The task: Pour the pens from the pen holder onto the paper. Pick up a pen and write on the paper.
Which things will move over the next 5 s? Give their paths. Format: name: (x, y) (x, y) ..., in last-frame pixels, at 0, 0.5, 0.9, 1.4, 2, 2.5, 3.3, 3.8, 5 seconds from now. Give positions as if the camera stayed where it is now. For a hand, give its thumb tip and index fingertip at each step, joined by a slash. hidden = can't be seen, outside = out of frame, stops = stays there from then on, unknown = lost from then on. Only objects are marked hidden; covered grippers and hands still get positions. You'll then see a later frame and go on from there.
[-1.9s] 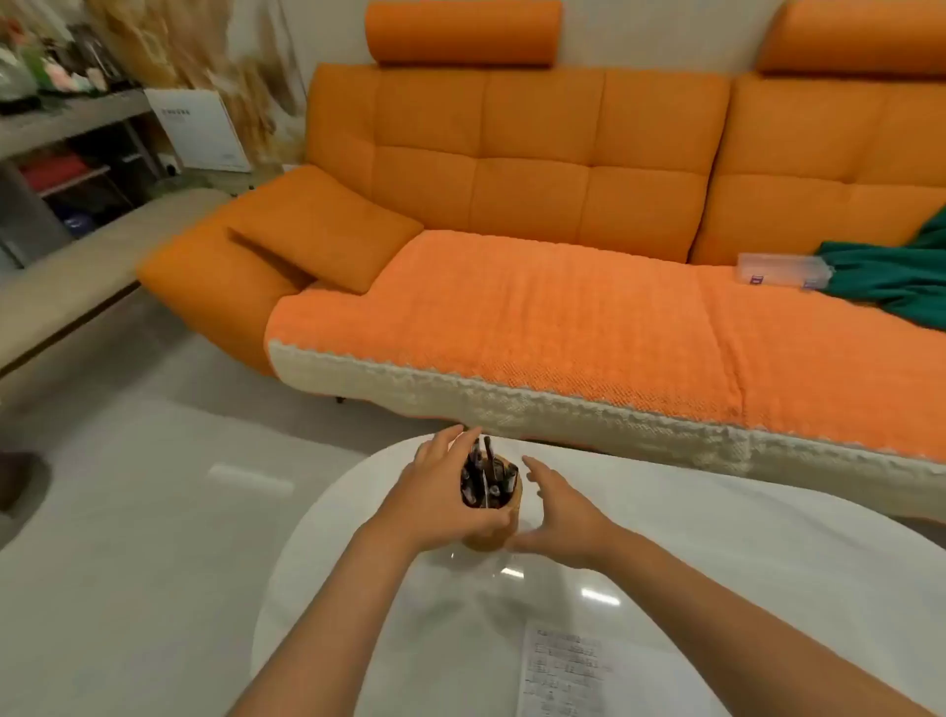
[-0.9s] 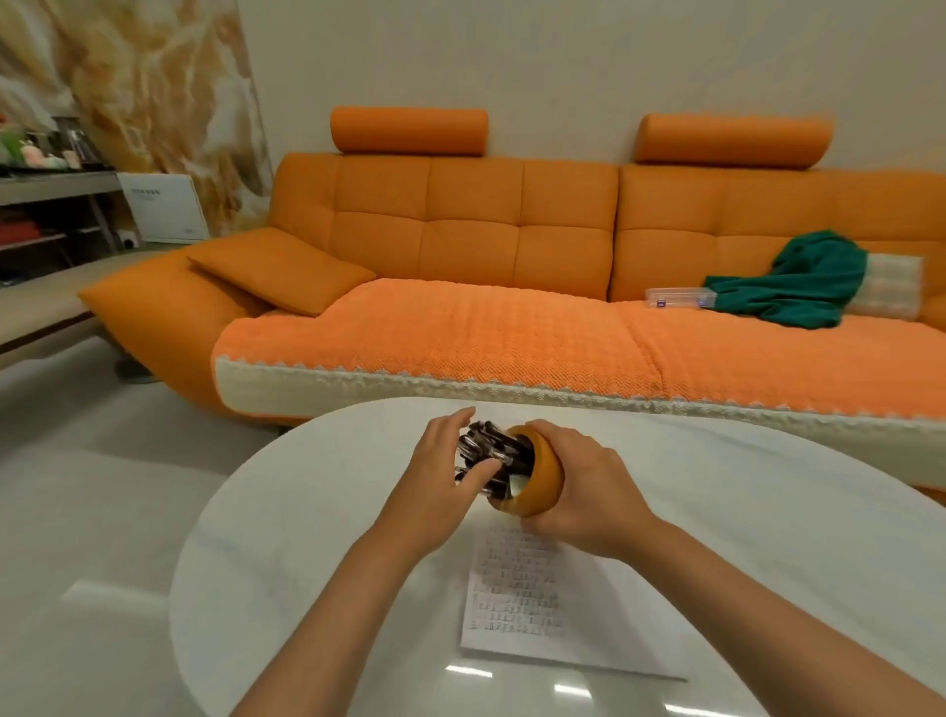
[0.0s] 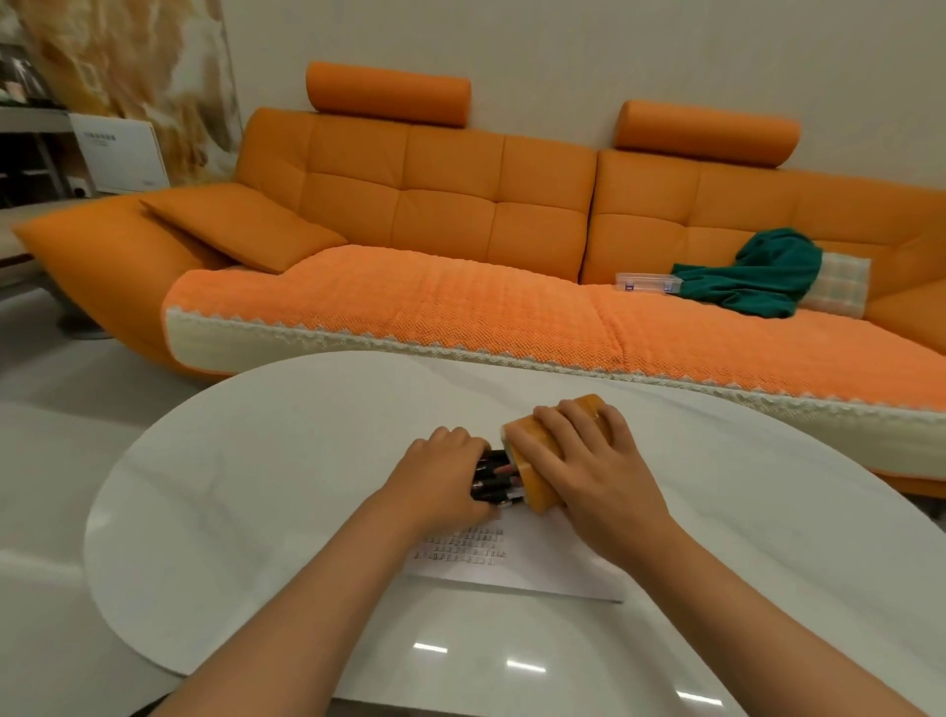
wooden pen holder: (553, 452) (572, 448) (624, 451) (661, 457) (683, 434) (674, 444) (497, 386) (370, 366) (365, 377)
bunch of pens: (492, 476) (511, 483) (525, 486) (473, 485) (476, 483) (477, 485) (490, 500) stops
left hand: (502, 503)/(488, 461) (523, 497)/(513, 455) (534, 506)/(523, 441) (563, 482)/(567, 466) (576, 489)/(571, 443) (561, 462)/(572, 461) (478, 368)/(464, 338) (356, 361)/(329, 327) (452, 453)/(449, 405)
right hand: (564, 483)/(519, 430) (578, 480)/(537, 426) (628, 489)/(595, 423) (659, 495)/(637, 419) (668, 471)/(688, 381) (659, 478)/(680, 392) (473, 404)/(521, 338) (357, 379)/(392, 327) (474, 528)/(469, 427)

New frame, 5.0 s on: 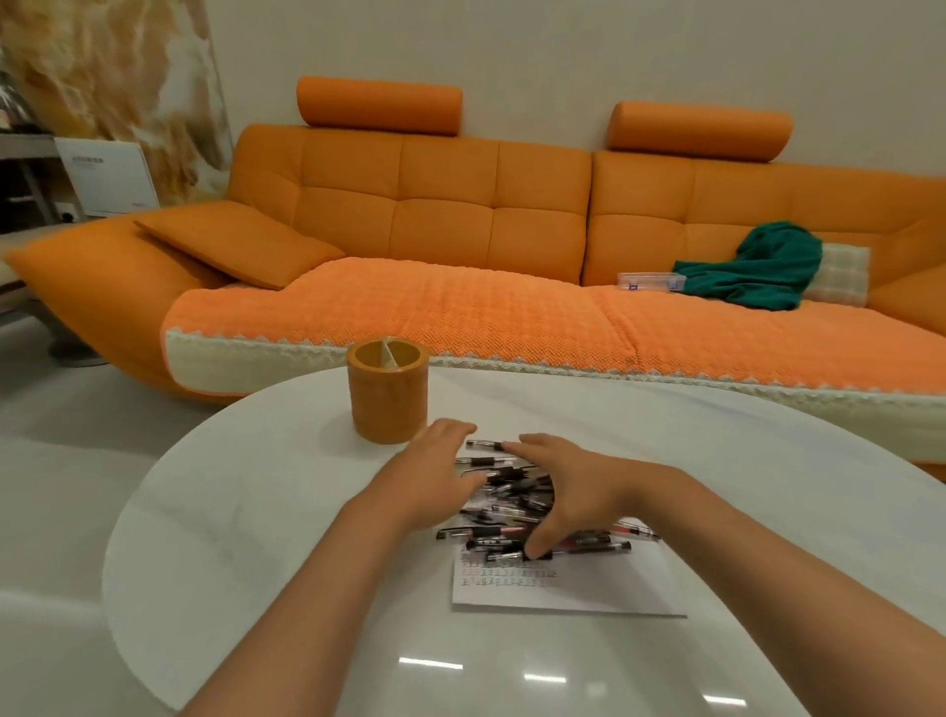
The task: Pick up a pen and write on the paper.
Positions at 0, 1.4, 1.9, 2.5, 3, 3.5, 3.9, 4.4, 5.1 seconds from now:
bunch of pens: (514, 510) (514, 451) (386, 495) (378, 489) (373, 504) (372, 496) (371, 502) (333, 521) (333, 521)
black gel pen: hidden hidden (533, 480) (533, 480) (533, 480) (533, 480) (533, 480) (527, 476) (603, 513)
white paper with handwriting: (562, 565) (562, 565) (562, 565) (562, 565) (562, 565) (562, 565) (562, 565) (562, 565) (580, 515)
left hand: (488, 466)/(479, 416) (477, 447)/(479, 403) (385, 529)/(365, 462) (362, 508)/(339, 463) (386, 553)/(360, 458) (388, 530)/(353, 469) (393, 530)/(359, 465) (478, 528)/(483, 488) (533, 525)/(528, 472)
right hand: (520, 545)/(501, 437) (536, 446)/(524, 435) (382, 505)/(361, 481) (383, 514)/(383, 440) (400, 516)/(398, 437) (401, 520)/(394, 462) (416, 506)/(381, 466) (525, 474)/(503, 460) (586, 510)/(560, 491)

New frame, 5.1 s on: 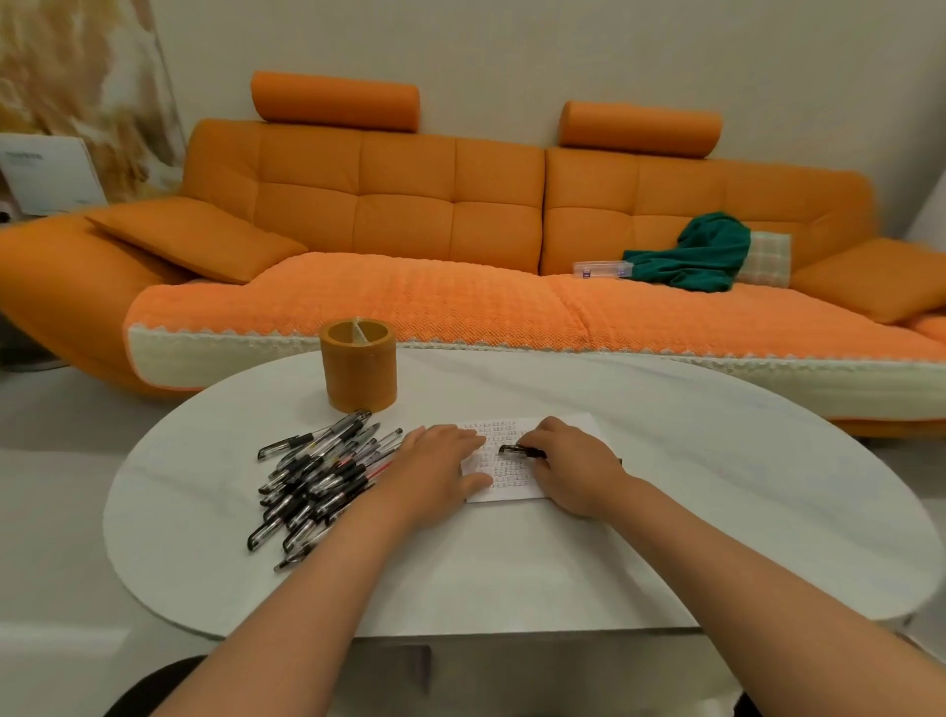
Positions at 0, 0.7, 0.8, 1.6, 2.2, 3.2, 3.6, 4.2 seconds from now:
black gel pen: (550, 454) (541, 448) (545, 453) (542, 419) (550, 412) (532, 463) stops
left hand: (492, 468)/(487, 427) (496, 438)/(492, 442) (495, 440)/(493, 444) (488, 447)/(482, 444) (489, 469)/(491, 437) (482, 484)/(484, 436) stops
right hand: (537, 455)/(516, 442) (498, 444)/(496, 451) (501, 442)/(495, 452) (542, 421)/(524, 421) (519, 421)/(496, 429) (484, 489)/(502, 487) stops

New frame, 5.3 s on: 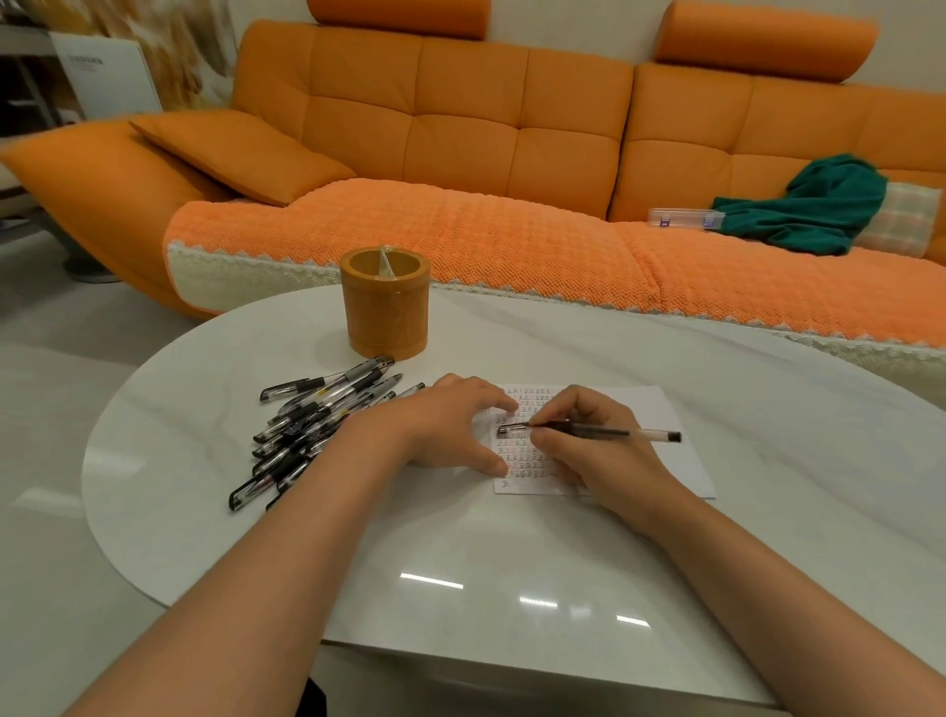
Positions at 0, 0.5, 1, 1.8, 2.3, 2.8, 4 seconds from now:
bunch of pens: (316, 424) (316, 424) (316, 424) (316, 424) (316, 424) (316, 424) (354, 433)
black gel pen: (606, 433) (618, 404) (599, 404) (604, 448) (590, 400) (522, 350) (532, 359)
left hand: (508, 467)/(521, 400) (525, 432)/(523, 417) (522, 394)/(531, 397) (563, 448)/(562, 467) (524, 426)/(516, 392) (515, 452)/(511, 399) (382, 472)/(382, 427)
right hand: (537, 433)/(540, 432) (613, 378)/(583, 350) (580, 400)/(557, 394) (541, 457)/(602, 467) (595, 394)/(571, 381) (534, 346)/(518, 338) (422, 417)/(410, 414)

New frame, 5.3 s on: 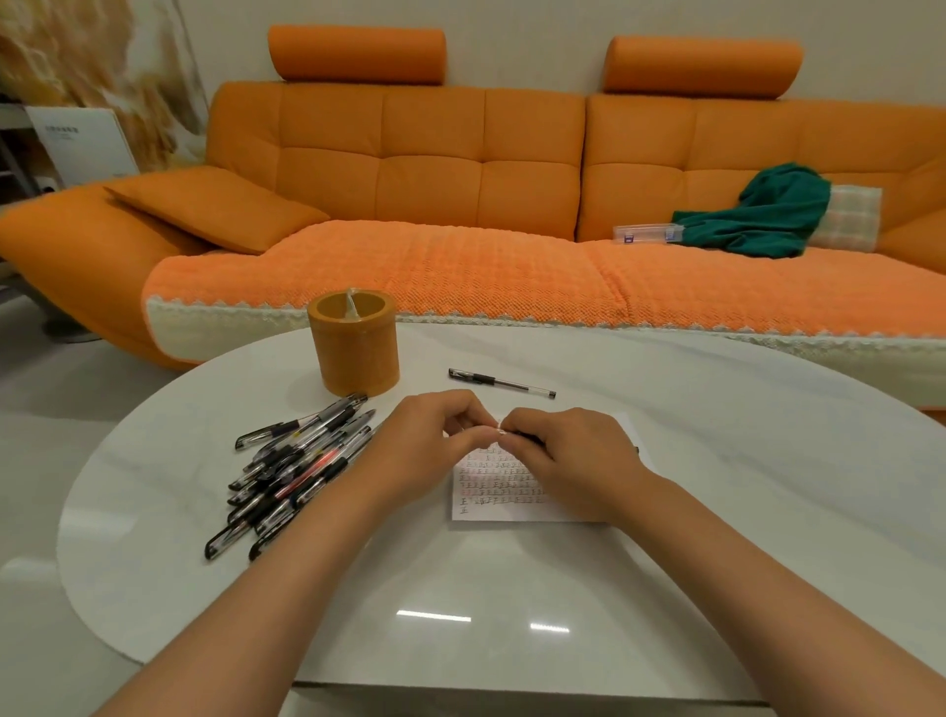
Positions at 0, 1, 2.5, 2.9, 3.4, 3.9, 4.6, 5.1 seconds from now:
black gel pen: (547, 442) (556, 432) (542, 488) (550, 487) (547, 489) (545, 473) (546, 441) (541, 440)
left hand: (499, 432)/(497, 430) (492, 469)/(496, 432) (484, 491)/(493, 432) (485, 492)/(494, 432) (484, 492)/(493, 433) (481, 471)/(486, 435) (462, 422)/(481, 430) (470, 426)/(491, 436)
right hand: (499, 430)/(499, 438) (512, 433)/(496, 437) (482, 509)/(502, 507) (488, 511)/(509, 509) (487, 510)/(505, 510) (522, 450)/(492, 435) (535, 433)/(517, 420) (532, 437)/(514, 429)

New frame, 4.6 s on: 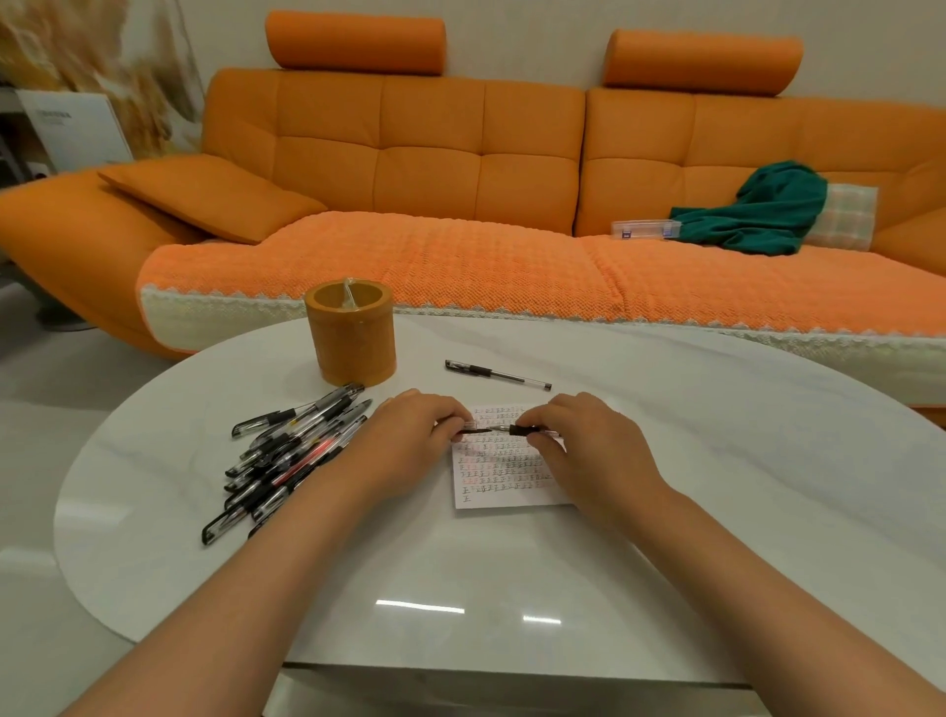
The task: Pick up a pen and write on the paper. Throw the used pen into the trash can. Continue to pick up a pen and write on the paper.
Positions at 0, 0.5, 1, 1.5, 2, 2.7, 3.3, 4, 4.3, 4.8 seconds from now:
bunch of pens: (291, 455) (291, 455) (291, 455) (291, 455) (291, 455) (291, 455) (291, 455) (353, 434) (347, 447) (350, 432)
black gel pen: (541, 430) (536, 429) (547, 457) (612, 460) outside outside outside hidden hidden hidden
black gel pen: hidden hidden hidden hidden hidden hidden hidden hidden (350, 493) (401, 452)
left hand: (458, 412)/(477, 420) (466, 416)/(486, 426) (503, 451)/(499, 470) (544, 446)/(548, 475) (823, 499)/(822, 465) outside (895, 521)/(880, 478) (367, 479)/(344, 473) (332, 518)/(318, 493) (366, 456)/(370, 461)
right hand: (530, 424)/(512, 410) (527, 428)/(509, 420) (480, 476)/(534, 478) (533, 460)/(572, 467) (879, 496)/(870, 481) outside outside/(930, 520) (395, 480)/(378, 470) (354, 492)/(346, 477) (425, 440)/(418, 432)

